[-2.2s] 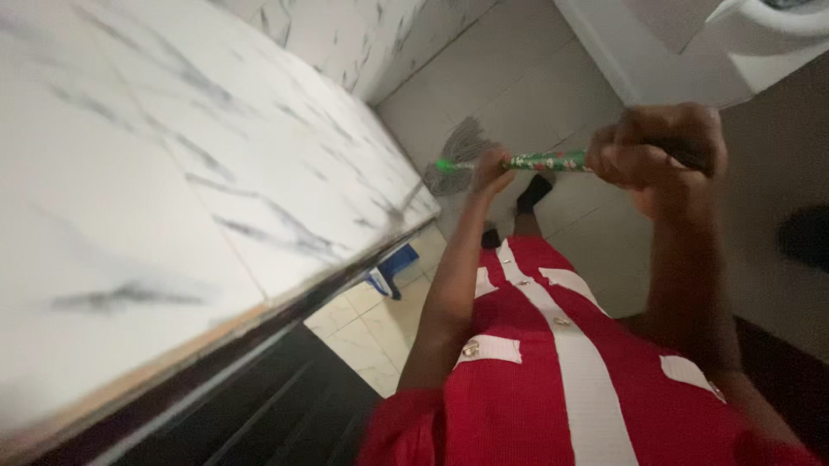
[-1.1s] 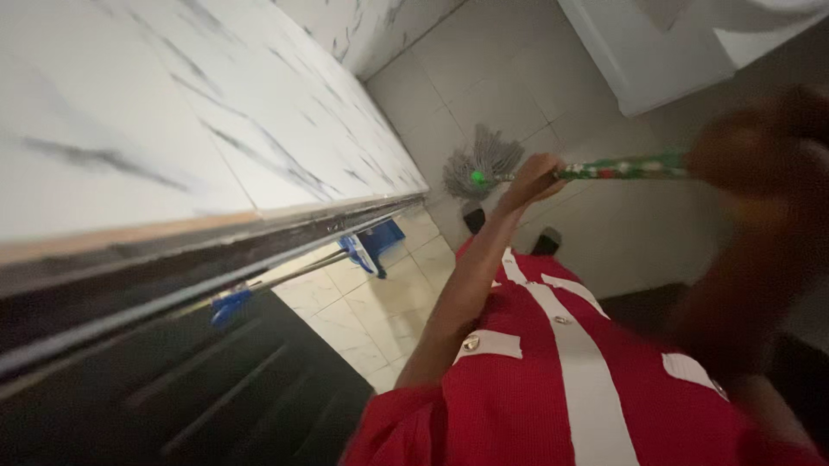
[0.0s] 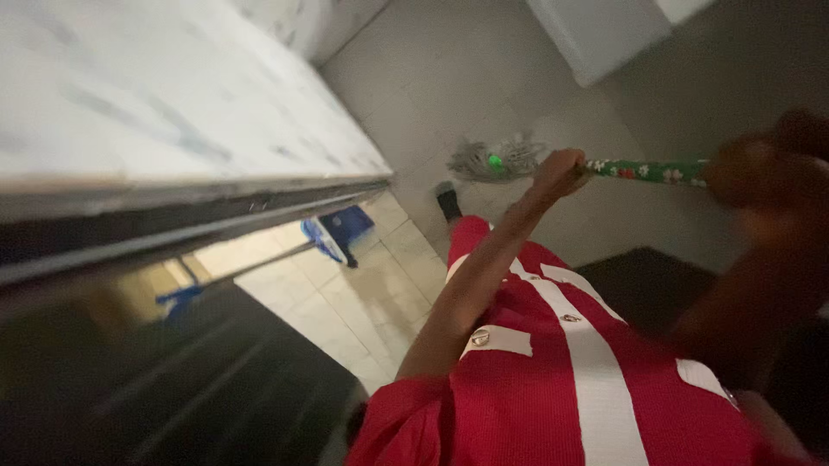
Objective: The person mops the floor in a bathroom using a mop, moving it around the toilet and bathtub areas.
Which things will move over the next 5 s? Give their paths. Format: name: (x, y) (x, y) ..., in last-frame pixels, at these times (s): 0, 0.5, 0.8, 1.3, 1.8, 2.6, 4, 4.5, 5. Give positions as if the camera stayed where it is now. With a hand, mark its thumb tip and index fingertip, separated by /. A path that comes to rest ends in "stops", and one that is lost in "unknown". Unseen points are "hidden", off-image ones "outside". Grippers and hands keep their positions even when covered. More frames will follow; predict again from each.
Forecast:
string mop with green floral handle: (586, 168) (594, 153) (601, 178) (599, 179) (662, 145) (736, 121) outside outside outside
left hand: (589, 172)/(574, 172) (598, 163)/(590, 154) (586, 195)/(583, 182) (579, 195)/(577, 185) (641, 167)/(632, 155) (689, 143)/(681, 133) (742, 120)/(740, 110) (765, 108)/(757, 95) (767, 106)/(762, 91)
right hand: (642, 206)/(638, 214) (600, 225)/(601, 241) (639, 257)/(625, 272) (599, 216)/(601, 228) (718, 183)/(703, 199) outside/(820, 201) outside outside outside

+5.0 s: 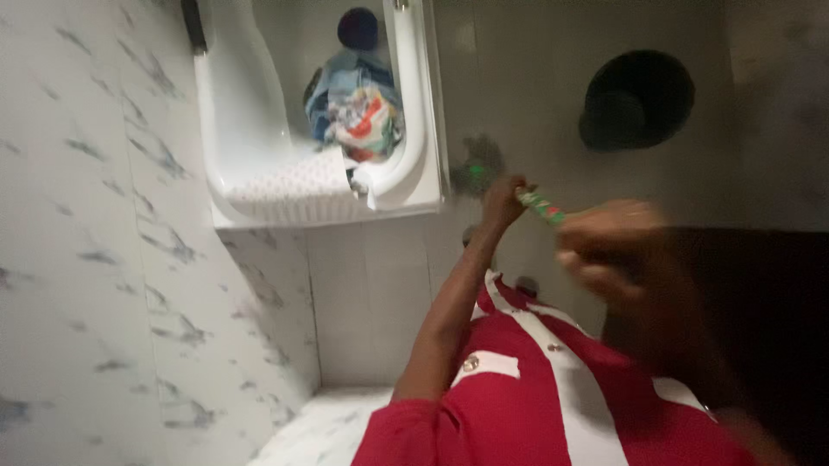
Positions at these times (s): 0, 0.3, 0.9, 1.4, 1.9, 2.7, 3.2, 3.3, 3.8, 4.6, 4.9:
string mop with green floral handle: (523, 195) (490, 154) (526, 133) (542, 88) (589, 25) (573, 2) outside outside outside outside outside
left hand: (534, 193)/(521, 188) (509, 156)/(503, 151) (532, 155)/(529, 145) (542, 96)/(547, 110) (588, 73)/(568, 77) (556, 39)/(555, 53) (585, 4)/(573, 5) (592, 11)/(578, 17) outside outside outside
right hand: (575, 264)/(593, 279) (476, 237)/(498, 231) (548, 102)/(562, 107) (541, 96)/(559, 101) (671, 6)/(718, 1) outside outside outside outside outside outside

